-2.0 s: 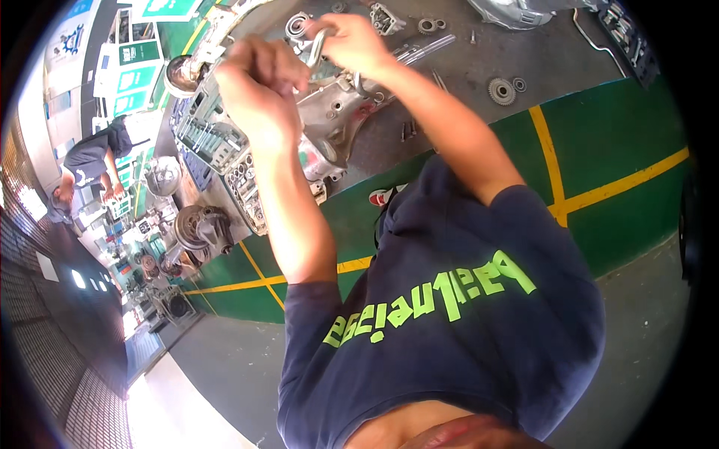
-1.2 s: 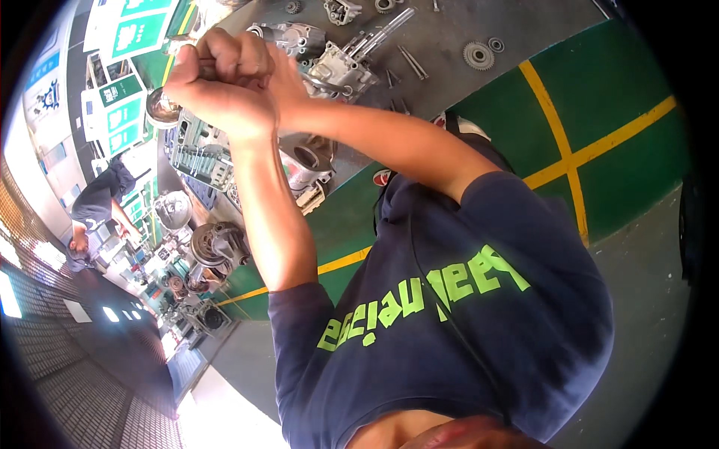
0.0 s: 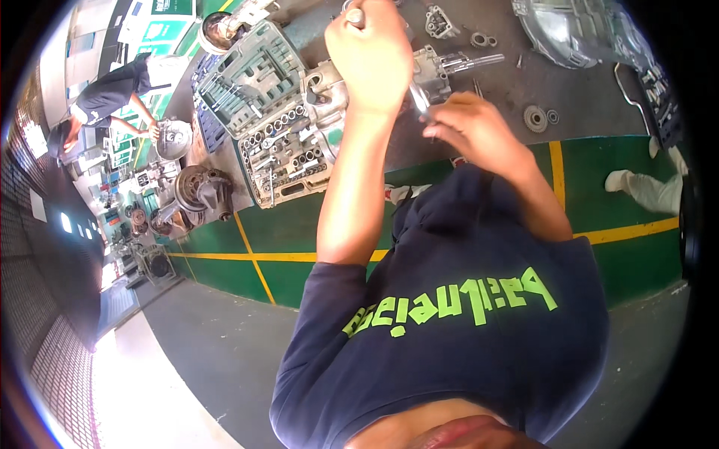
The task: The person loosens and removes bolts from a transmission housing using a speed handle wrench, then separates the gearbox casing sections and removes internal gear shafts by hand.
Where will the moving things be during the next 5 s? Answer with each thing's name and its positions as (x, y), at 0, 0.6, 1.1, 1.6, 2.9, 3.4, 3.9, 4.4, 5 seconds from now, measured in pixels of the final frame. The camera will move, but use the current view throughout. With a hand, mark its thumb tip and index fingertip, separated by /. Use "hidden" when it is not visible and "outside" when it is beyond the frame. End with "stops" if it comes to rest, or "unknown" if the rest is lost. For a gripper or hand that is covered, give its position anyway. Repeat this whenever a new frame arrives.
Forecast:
chrome speed handle wrench: (418, 99) (474, 98) (413, 69) (417, 65) (468, 36) (434, 44) (419, 82) (420, 24) (446, 47)
left hand: (380, 6)/(393, 30) (501, 48)/(486, 54) (503, 85)/(492, 79) (407, 2)/(398, 15) (488, 20)/(483, 23) (454, 26)/(452, 36) outside outside/(463, 23) (441, 21)/(449, 58)
right hand: (433, 132)/(434, 119) (487, 102)/(492, 90) (444, 78)/(436, 58) (424, 120)/(416, 107) (427, 42)/(430, 60) (399, 49)/(401, 52) (413, 107)/(423, 101) (423, 21)/(414, 24) (430, 39)/(428, 26)

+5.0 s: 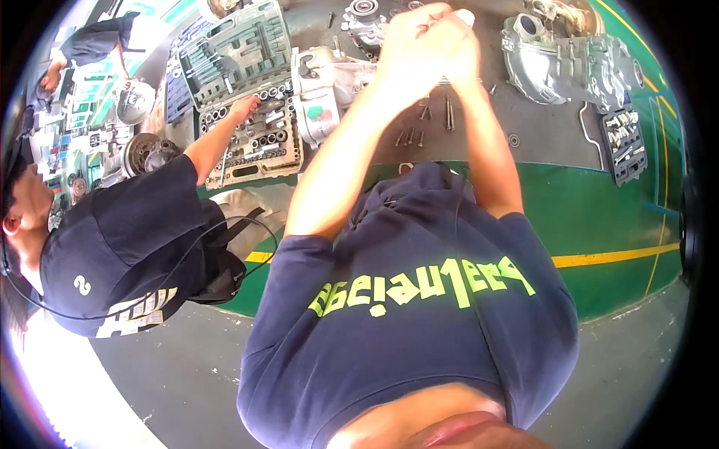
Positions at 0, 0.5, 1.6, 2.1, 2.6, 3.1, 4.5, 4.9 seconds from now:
chrome speed handle wrench: (447, 47) hidden (439, 35) (454, 22) (374, 89) (366, 122) (344, 118) (349, 125)
left hand: (465, 17)/(460, 46) (471, 29)/(462, 37) (467, 29)/(461, 34) outside (308, 72)/(311, 114) (348, 109)/(343, 134) (320, 108)/(324, 128) (331, 116)/(332, 139)
right hand: (428, 43)/(429, 33) (403, 39)/(403, 40) (382, 30)/(377, 26) (469, 96)/(469, 94) (450, 125)/(460, 125) (453, 131)/(457, 133) (437, 80)/(440, 76) (457, 92)/(459, 79)

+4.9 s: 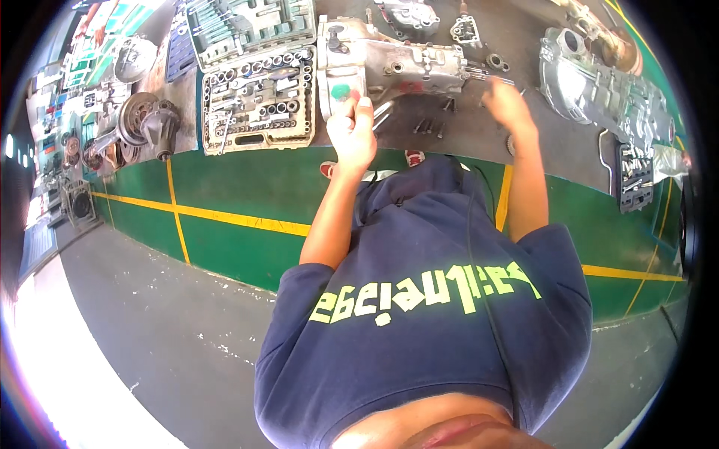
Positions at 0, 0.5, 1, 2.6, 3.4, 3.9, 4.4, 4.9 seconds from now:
chrome speed handle wrench: (381, 113) (387, 114) (390, 114) (528, 118) (520, 97) (549, 41) (498, 54) (510, 8)
left hand: (362, 100)/(360, 125) (368, 99)/(365, 123) (365, 104)/(366, 127) (642, 138)/(618, 135) (648, 101)/(638, 99) (658, 149)/(640, 138) unknown
right hand: (491, 93)/(495, 79) (486, 41)/(487, 37) (459, 48)/(460, 36) (577, 139)/(575, 132) (583, 138)/(578, 121) (571, 13)/(569, 23) (512, 49)/(507, 78) outside/(519, 6)

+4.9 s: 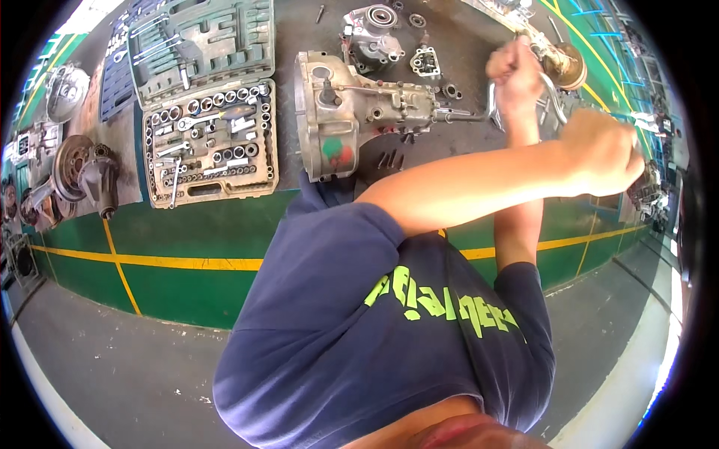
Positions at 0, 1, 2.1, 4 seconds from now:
chrome speed handle wrench: (511, 81) (502, 152) (532, 150) (499, 116)
left hand: (630, 143)/(607, 150) (624, 161)/(599, 168) (611, 118)/(597, 117) (606, 140)/(610, 133)
right hand: (522, 50)/(512, 71) (512, 161)/(510, 158) (495, 164)/(490, 147) (475, 110)/(456, 100)

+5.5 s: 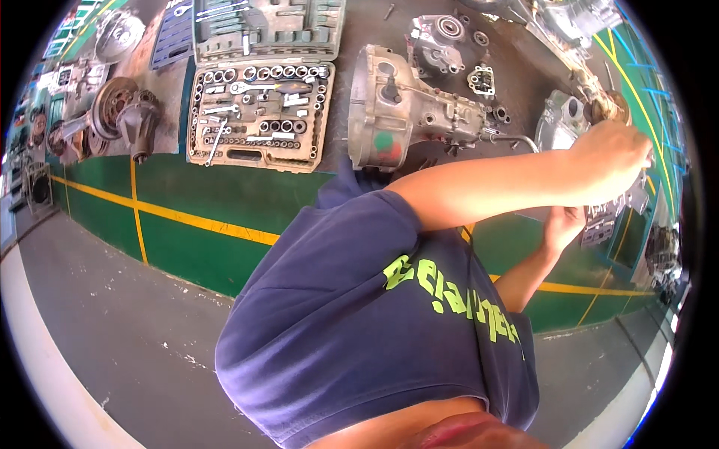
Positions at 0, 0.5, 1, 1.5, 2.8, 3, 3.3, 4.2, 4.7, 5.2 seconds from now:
chrome speed handle wrench: (539, 155) (565, 135) (551, 190) (549, 175) (565, 128) (562, 143) (557, 170) (555, 109) (565, 141) (560, 109)
left hand: (635, 169)/(635, 164) (624, 213)/(624, 201) (627, 209)/(626, 195) (622, 188)/(623, 176) (651, 215)/(633, 210) (649, 174)/(635, 169) (649, 136)/(634, 142) (632, 176)/(617, 167) (673, 168)/(648, 169) (646, 198)/(624, 199)
right hand: (558, 190)/(562, 183) (571, 125)/(571, 115) (528, 183)/(535, 158) (559, 182)/(558, 175) (582, 113)/(581, 134) (578, 145)/(578, 162) (557, 162)/(554, 180) (497, 86)/(499, 81) (586, 108)/(580, 113) (528, 72)/(523, 82)

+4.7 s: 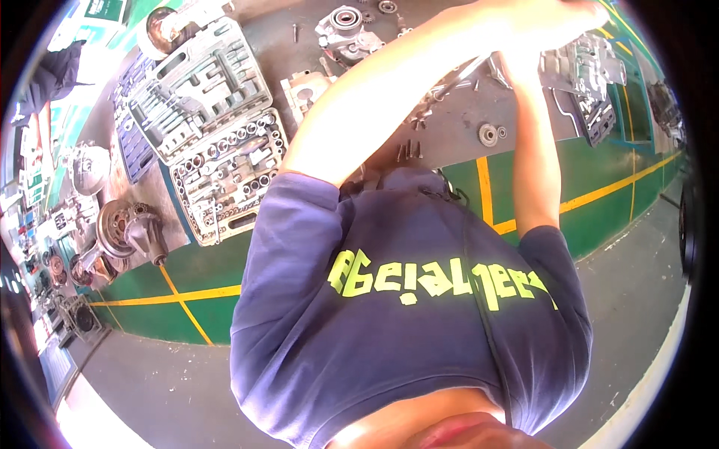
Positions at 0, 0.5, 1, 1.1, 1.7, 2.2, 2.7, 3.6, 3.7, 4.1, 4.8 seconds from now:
chrome speed handle wrench: (485, 58) (456, 32) (488, 73) (521, 76) (414, 24) (483, 22) (518, 80) (524, 53) (523, 53) (528, 58) (507, 40)
right hand: (490, 9)/(489, 17) (408, 18)/(414, 29) (508, 50)/(497, 43) (511, 71)/(498, 77) (364, 33)/(384, 50) outside/(452, 18) (488, 41)/(472, 21) (501, 14)/(504, 41) (505, 15)/(508, 43) (513, 23)/(514, 50) (491, 37)/(494, 67)

